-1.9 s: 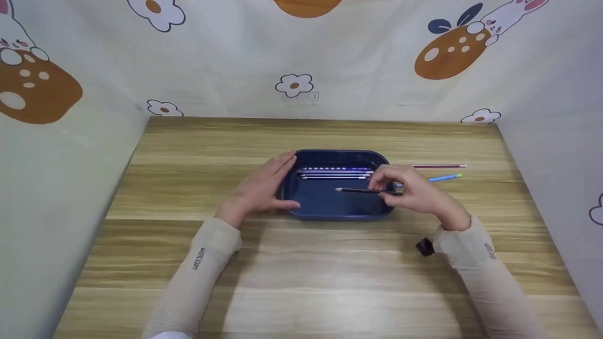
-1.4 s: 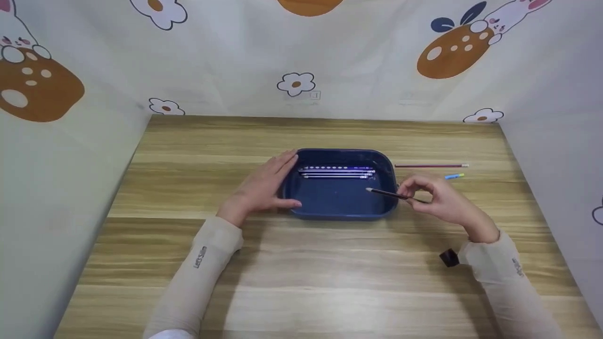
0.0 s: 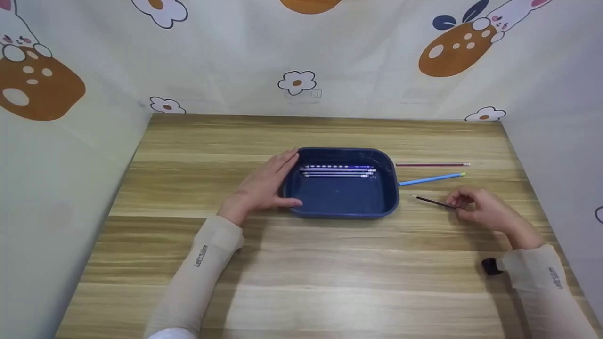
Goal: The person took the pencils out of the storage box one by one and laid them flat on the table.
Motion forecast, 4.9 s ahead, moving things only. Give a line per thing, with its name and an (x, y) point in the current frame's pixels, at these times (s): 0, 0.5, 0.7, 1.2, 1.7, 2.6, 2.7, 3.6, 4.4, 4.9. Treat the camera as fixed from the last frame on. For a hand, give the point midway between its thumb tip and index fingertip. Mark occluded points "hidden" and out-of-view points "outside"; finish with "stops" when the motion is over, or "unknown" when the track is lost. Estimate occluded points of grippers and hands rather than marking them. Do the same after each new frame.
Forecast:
right hand: (449, 212) (444, 209) (444, 207) (442, 201) (440, 198) (440, 193) (438, 194) (431, 196) (424, 198) (414, 197)

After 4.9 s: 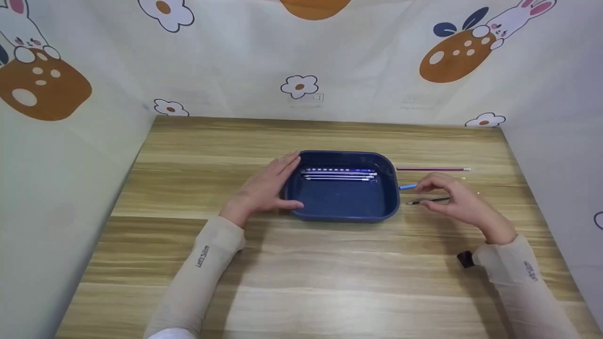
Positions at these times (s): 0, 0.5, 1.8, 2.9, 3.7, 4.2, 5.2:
dark purple striped pencil: (337, 179) (337, 179) (337, 179) (337, 179) (341, 186) (343, 195) (344, 192)
right hand: (414, 200) (401, 197) (357, 193) (333, 187) (336, 188) (338, 196) (340, 195)

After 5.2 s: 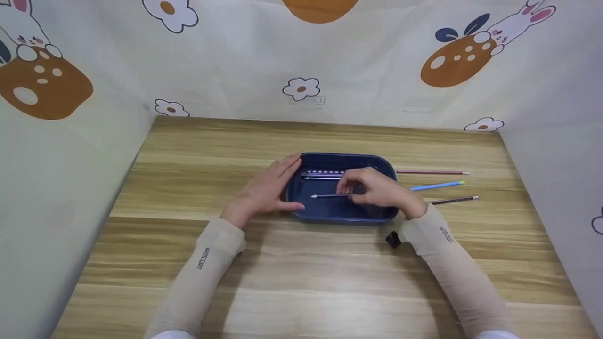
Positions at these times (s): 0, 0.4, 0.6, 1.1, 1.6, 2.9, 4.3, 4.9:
dark purple striped pencil: (345, 195) (353, 196) (359, 194) (378, 191) (397, 192) (439, 215) (449, 216) (448, 214)
right hand: (341, 197) (349, 198) (356, 197) (374, 194) (393, 197) (434, 218) (442, 221) (441, 217)

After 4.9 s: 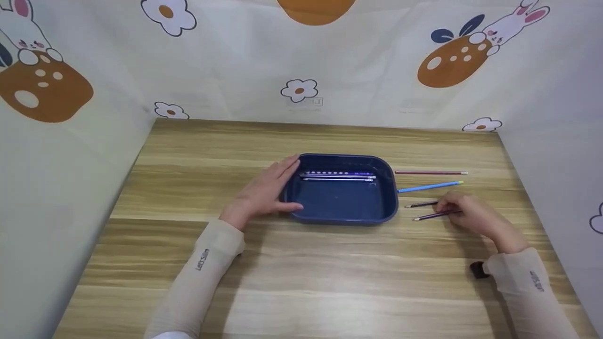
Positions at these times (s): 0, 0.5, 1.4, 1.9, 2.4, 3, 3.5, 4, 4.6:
right hand: (440, 216) (443, 214) (432, 210) (419, 203) (405, 199) (387, 196) (371, 192) (356, 190) (341, 192)

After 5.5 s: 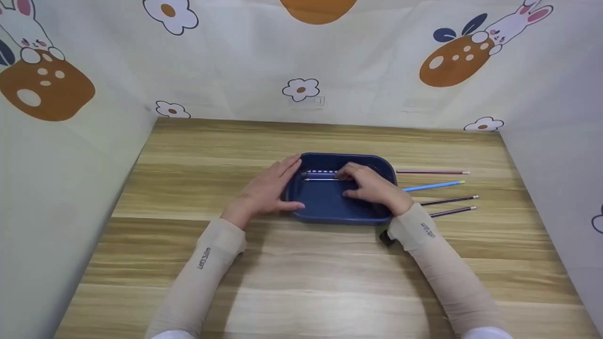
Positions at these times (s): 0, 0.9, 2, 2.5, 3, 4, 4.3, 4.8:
gray-blue striped pencil: (339, 180) (339, 199) (340, 200) (348, 199) (358, 202) (401, 210) (417, 216) (441, 222)
right hand: (336, 188) (338, 200) (341, 202) (350, 201) (361, 203) (402, 214) (417, 220) (443, 227)

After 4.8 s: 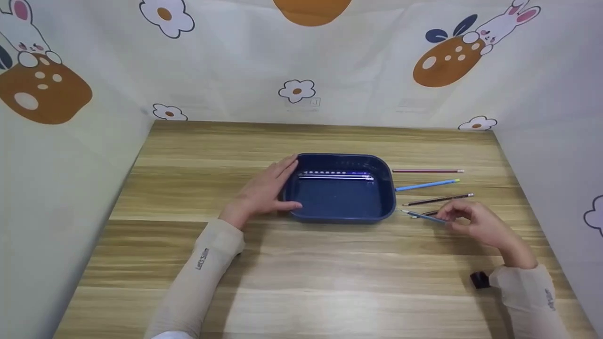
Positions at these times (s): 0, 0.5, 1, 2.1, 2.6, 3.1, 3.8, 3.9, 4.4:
gray-blue striped pencil: (437, 219) (446, 230) (446, 227) stops
right hand: (439, 225) (448, 233) (448, 230) (446, 222) (444, 220) (438, 218) (430, 216) stops

